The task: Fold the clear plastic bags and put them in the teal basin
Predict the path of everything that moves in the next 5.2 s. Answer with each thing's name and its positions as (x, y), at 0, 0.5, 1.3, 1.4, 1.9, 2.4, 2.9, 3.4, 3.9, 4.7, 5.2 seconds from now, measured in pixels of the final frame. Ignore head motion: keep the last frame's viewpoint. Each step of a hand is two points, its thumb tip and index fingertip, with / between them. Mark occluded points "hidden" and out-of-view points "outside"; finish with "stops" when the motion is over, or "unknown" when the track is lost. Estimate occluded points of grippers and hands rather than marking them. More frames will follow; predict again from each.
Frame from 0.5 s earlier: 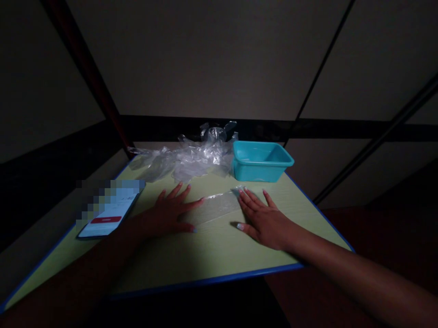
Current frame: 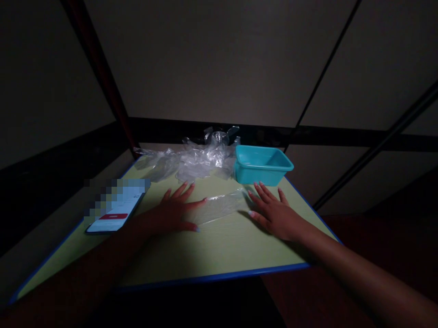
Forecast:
left hand: (198, 230)/(205, 201) (195, 198)/(193, 201) (189, 205)/(182, 203) (189, 207)/(181, 203) (190, 208)/(183, 208) (196, 206)/(192, 199) (203, 228)/(218, 213) (202, 214)/(212, 193) (201, 225)/(210, 201) (194, 191)/(200, 195) (195, 193)/(199, 211)
right hand: (249, 214)/(246, 193) (219, 208)/(215, 186) (239, 190)/(235, 188) (239, 193)/(237, 188) (244, 192)/(243, 188) (246, 192)/(245, 192) (245, 189)/(243, 186) (236, 190)/(235, 187) (224, 227)/(216, 200) (228, 218)/(219, 193) (223, 235)/(212, 207)

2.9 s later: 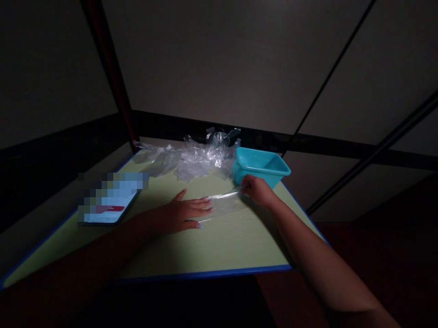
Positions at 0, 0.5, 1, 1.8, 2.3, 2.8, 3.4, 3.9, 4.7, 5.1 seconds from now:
left hand: (199, 226)/(215, 212) (200, 211)/(211, 192) (197, 223)/(208, 199) (195, 188)/(199, 193) (195, 190)/(197, 208) (154, 154)/(164, 179) (138, 158)/(153, 179) (145, 157)/(157, 182) (152, 158)/(159, 183) (152, 157)/(158, 184)
right hand: (243, 190)/(241, 187) (235, 190)/(234, 187) (221, 226)/(214, 199) (226, 217)/(217, 192) (220, 234)/(210, 206) (221, 221)/(211, 198) (235, 190)/(229, 191) (246, 203)/(249, 203) (246, 203)/(250, 203) (248, 210)/(250, 209)

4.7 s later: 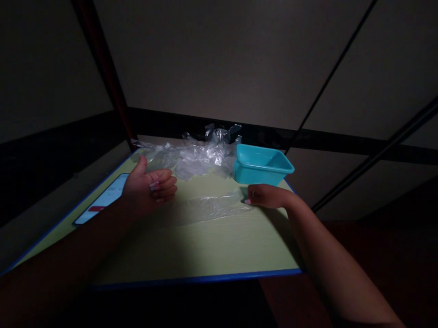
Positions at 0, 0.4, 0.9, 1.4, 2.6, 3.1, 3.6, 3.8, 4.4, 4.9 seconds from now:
left hand: (147, 156)/(153, 183) (146, 156)/(152, 184) (146, 155)/(153, 186) (148, 156)/(154, 185) (151, 158)/(156, 179) (158, 160)/(151, 185) (162, 160)/(157, 184) (162, 161)/(158, 179) (168, 167)/(155, 184) (185, 176)/(175, 200)
right hand: (247, 203)/(251, 202) (249, 210)/(251, 209) (254, 197)/(248, 202) (251, 193)/(244, 193) (238, 195)/(240, 195) (238, 195)/(239, 196) (238, 197)/(238, 198) (238, 197)/(238, 198) (239, 188)/(232, 181) (220, 228)/(209, 201)

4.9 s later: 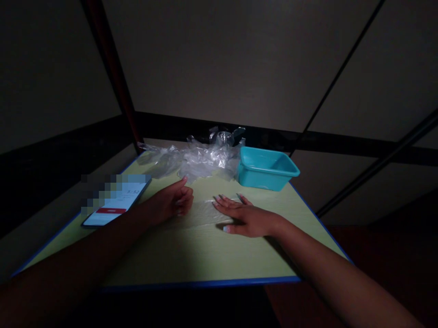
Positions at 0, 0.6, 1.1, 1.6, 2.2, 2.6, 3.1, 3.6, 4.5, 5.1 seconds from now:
left hand: (189, 179)/(180, 203) (189, 179)/(181, 203) (173, 168)/(174, 185) (174, 168)/(172, 187) (190, 180)/(182, 196) (194, 194)/(189, 201) (194, 204)/(186, 202) (196, 206)/(189, 201) (200, 218)/(209, 199) (186, 180)/(191, 187)
right hand: (225, 231)/(213, 203) (233, 215)/(231, 191) (229, 227)/(217, 204) (229, 246)/(213, 236) (234, 207)/(226, 202) (238, 198)/(238, 192) (242, 200)/(244, 194) (243, 200)/(245, 200) (247, 200)/(246, 195) (226, 227)/(216, 206)

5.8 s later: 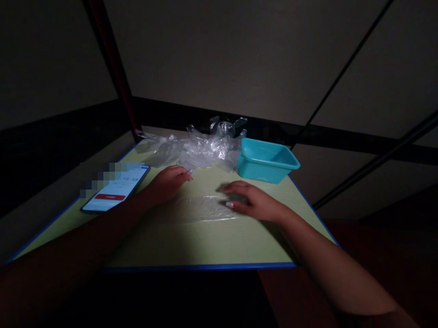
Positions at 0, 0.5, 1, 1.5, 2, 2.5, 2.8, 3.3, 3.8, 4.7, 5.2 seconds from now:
left hand: (190, 172)/(191, 181) (190, 177)/(181, 187) (192, 182)/(180, 198) (191, 182)/(176, 196) (191, 196)/(175, 201) (182, 203)/(184, 198) (182, 199)/(183, 197) (185, 207)/(190, 194) (188, 200)/(184, 197) (186, 180)/(184, 179) (188, 178)/(190, 184)
right hand: (230, 207)/(220, 194) (231, 194)/(229, 189) (208, 231)/(200, 194) (208, 231)/(203, 195) (209, 230)/(204, 196) (214, 222)/(204, 208) (214, 228)/(203, 209) (216, 226)/(205, 209) (215, 229)/(202, 212) (213, 232)/(199, 209) (211, 236)/(196, 210)

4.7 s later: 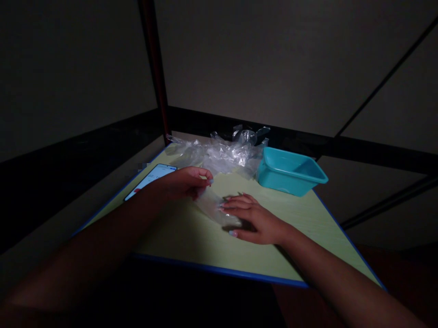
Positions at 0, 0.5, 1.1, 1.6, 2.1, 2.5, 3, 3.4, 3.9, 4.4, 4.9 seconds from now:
clear plastic bag: (219, 210) (221, 212) (227, 211) (229, 214) (228, 211) (228, 210) (232, 212) (234, 210) (235, 208) (238, 210) (241, 211)
left hand: (213, 184)/(209, 182) (215, 181)/(215, 187) (218, 177)/(221, 191) (212, 167)/(235, 195) (210, 161)/(230, 177) (221, 209)/(230, 186) (229, 206)/(234, 198) (231, 208)/(234, 199) (231, 211)/(233, 199) (226, 199)/(231, 197) (226, 205)/(230, 198)
right hand: (234, 237)/(221, 212) (232, 240)/(218, 213) (233, 226)/(227, 197) (235, 235)/(227, 216) (239, 211)/(235, 211) (243, 207)/(242, 211) (241, 204)/(249, 198) (245, 203)/(243, 193) (249, 196)/(247, 191) (253, 200)/(251, 193) (256, 200)/(253, 195)

